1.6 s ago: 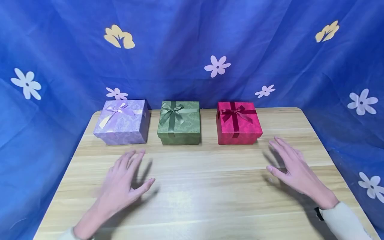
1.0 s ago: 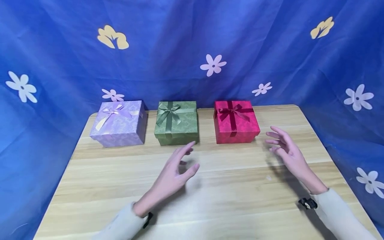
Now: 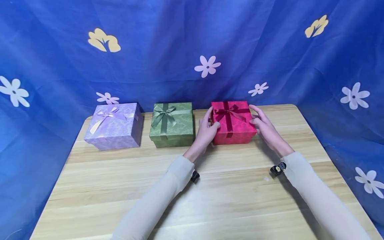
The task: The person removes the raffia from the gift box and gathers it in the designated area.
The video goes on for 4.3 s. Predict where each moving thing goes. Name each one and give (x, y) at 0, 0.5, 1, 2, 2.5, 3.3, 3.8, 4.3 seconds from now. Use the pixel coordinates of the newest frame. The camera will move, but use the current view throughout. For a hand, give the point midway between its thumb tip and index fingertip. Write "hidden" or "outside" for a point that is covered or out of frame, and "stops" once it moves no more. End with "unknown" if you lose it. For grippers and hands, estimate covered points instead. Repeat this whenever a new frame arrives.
red gift box lid with bow: (233, 118) (233, 118) (234, 115) (237, 112) (237, 113) (247, 123) (255, 143) (246, 156)
left hand: (205, 115) (206, 112) (205, 110) (205, 109) (207, 115) (208, 126) (213, 136) (212, 152)
right hand: (242, 113) (239, 112) (240, 109) (246, 111) (248, 114) (256, 127) (262, 142) (262, 152)

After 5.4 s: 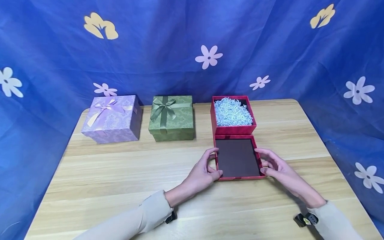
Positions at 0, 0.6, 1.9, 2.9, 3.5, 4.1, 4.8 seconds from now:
clump of light blue raffia: (232, 113) (232, 113) (232, 113) (223, 113) (223, 113) (226, 111) (237, 105)
left hand: (212, 161) (211, 161) (209, 123) (211, 114) (208, 115) stops
right hand: (249, 159) (247, 159) (224, 108) (210, 114) (209, 114) (215, 109) (229, 96)

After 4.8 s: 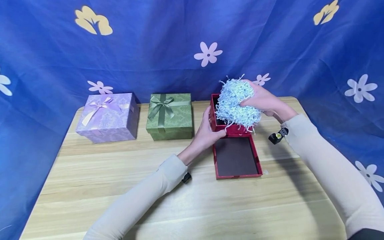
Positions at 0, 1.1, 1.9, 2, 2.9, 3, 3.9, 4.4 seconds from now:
clump of light blue raffia: (237, 104) (284, 96) (274, 98) (274, 98) (274, 102) stops
left hand: (207, 117) (211, 110) (212, 110) (211, 110) (210, 106) (208, 104) (181, 88) (153, 91)
right hand: (228, 94) (279, 87) (275, 90) (274, 90) (276, 91) (278, 91) (257, 95) (230, 98)

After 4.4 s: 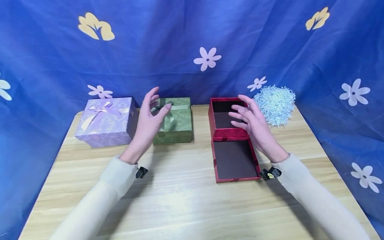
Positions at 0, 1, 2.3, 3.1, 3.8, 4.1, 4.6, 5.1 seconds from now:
green gift box lid with bow: (172, 115) (169, 115) (167, 115) (169, 115) (166, 120) (168, 144) (172, 157) (171, 165)
left hand: (154, 95) (138, 108) (134, 110) (133, 119) (128, 127) (126, 138) (135, 163) (138, 171)
right hand: (229, 102) (179, 106) (181, 108) (180, 106) (184, 119) (187, 138) (185, 156) (182, 169)

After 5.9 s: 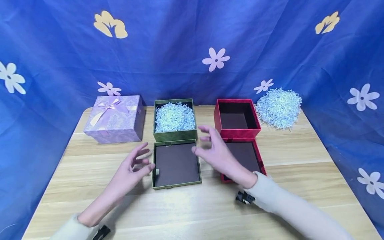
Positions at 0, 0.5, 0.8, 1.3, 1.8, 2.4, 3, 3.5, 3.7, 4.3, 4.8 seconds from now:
clump of light blue raffia: (175, 117) (175, 117) (166, 117) (163, 118) (162, 118) (164, 116) (171, 106) (183, 94) (187, 95) (188, 97) (192, 98)
left hand: (140, 154) (144, 126) (148, 121) (150, 117) (151, 119) (150, 122) (147, 123) (149, 117) (150, 114) (158, 106) (157, 107)
right hand: (184, 138) (159, 110) (155, 113) (152, 117) (150, 120) (155, 112) (163, 95) (175, 82) (178, 82) (179, 85) (184, 87)

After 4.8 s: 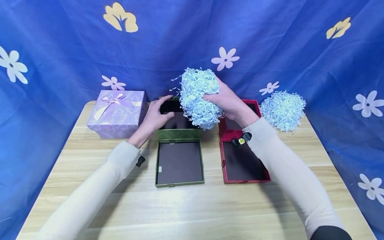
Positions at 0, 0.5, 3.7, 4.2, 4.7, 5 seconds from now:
clump of light blue raffia: (200, 97) (199, 104) hidden hidden hidden (294, 133)
left hand: (162, 104) (166, 103) (158, 111) stops

